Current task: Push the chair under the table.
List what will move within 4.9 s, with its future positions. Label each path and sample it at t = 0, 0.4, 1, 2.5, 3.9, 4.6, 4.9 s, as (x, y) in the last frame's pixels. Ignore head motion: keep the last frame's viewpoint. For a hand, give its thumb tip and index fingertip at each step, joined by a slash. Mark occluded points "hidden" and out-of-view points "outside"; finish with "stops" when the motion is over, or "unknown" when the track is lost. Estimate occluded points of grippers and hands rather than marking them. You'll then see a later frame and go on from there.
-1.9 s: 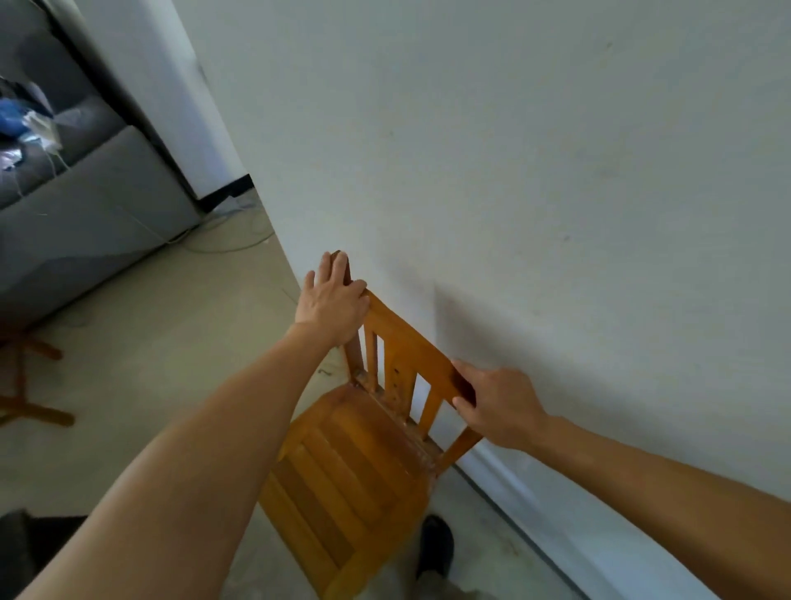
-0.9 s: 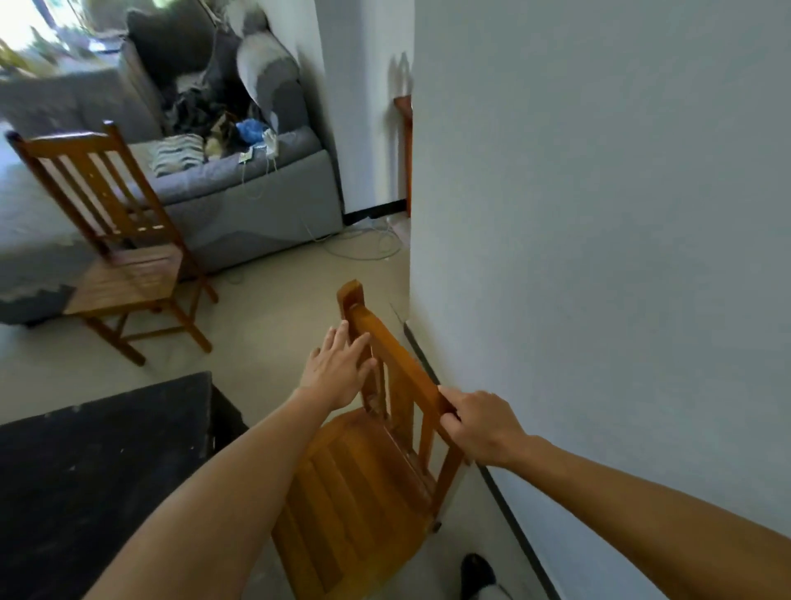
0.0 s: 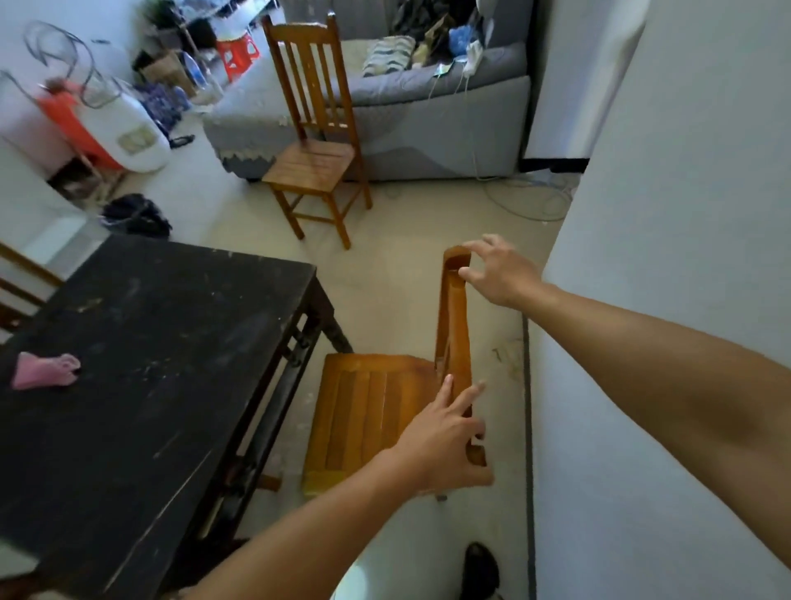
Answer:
wooden slat-back chair: (420, 396) (358, 396) (342, 403) (349, 404) stops
wooden slat-back chair: (319, 151) (319, 151) (319, 151) (319, 151) (319, 151) (304, 147) (294, 159)
left hand: (495, 471)/(486, 440) (335, 484)/(322, 413) (307, 489)/(303, 464) (326, 184)/(319, 169) (343, 7)/(335, 3) (331, 14)/(330, 27) (323, 27)/(320, 36)
right hand: (458, 268)/(464, 241) (382, 300)/(388, 285) (349, 300)/(348, 290) (400, 169)/(402, 163) (383, 7)/(381, 7) (300, 6)/(294, 6) (266, 17)/(253, 14)

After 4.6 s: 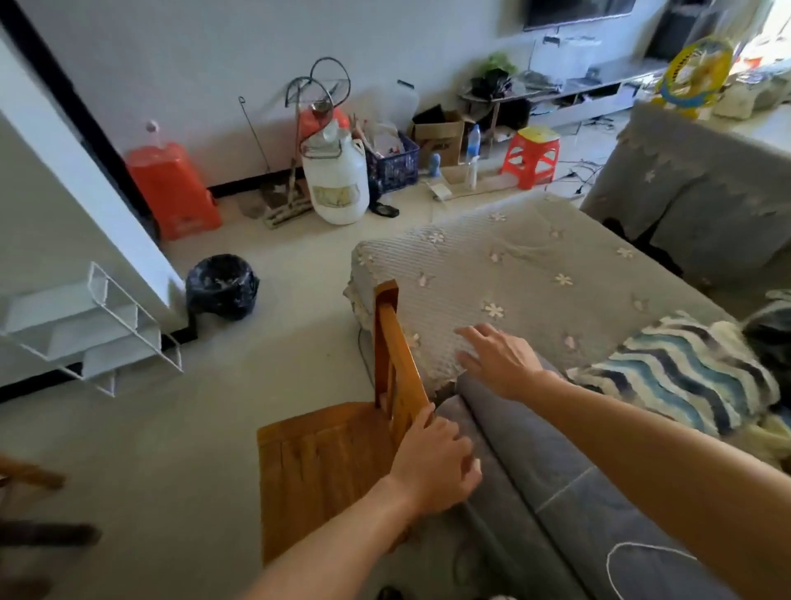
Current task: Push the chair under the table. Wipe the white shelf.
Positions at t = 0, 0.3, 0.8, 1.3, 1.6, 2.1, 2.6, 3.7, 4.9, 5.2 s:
wooden slat-back chair: (368, 427) (343, 425) (296, 493) (262, 553) outside outside outside outside outside outside
left hand: (481, 456)/(464, 464) (430, 469)/(421, 455) (315, 563)/(271, 522) outside outside outside outside outside outside outside
right hand: (455, 348)/(456, 324) (370, 312)/(363, 285) (318, 380)/(343, 377) (250, 518)/(244, 476) outside/(184, 576) outside/(46, 595) outside outside outside outside

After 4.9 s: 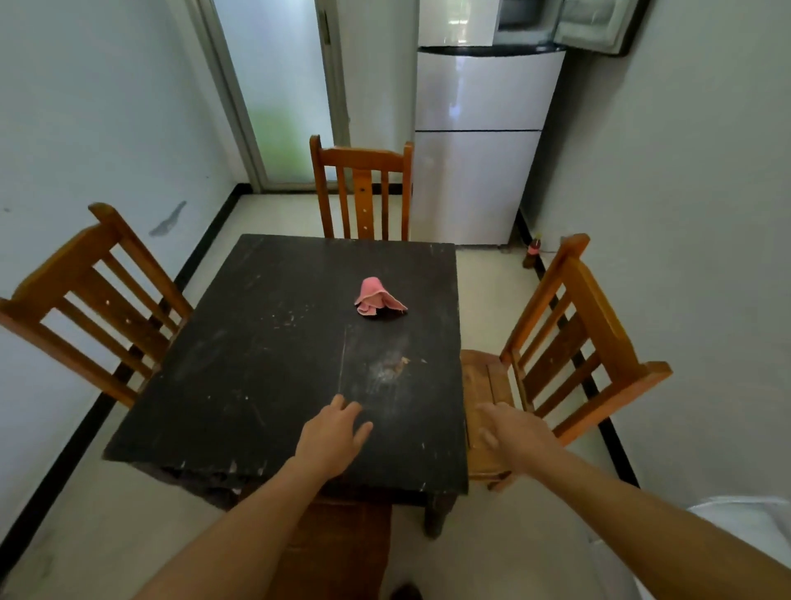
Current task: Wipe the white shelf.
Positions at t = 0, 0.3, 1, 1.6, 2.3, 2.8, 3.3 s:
pink cloth: (377, 298) (377, 298) (381, 306) (435, 351) (684, 526) outside (777, 591)
left hand: (373, 420)/(366, 404) (359, 363)/(348, 350) (363, 366)/(341, 357) (362, 365)/(343, 350) (602, 452)/(597, 449) (738, 510)/(734, 504) (760, 506)/(762, 484)
right hand: (477, 424)/(471, 405) (440, 348)/(434, 331) (354, 315)/(354, 305) (422, 362)/(404, 343) (689, 533)/(681, 520) outside (752, 559)/(779, 562)

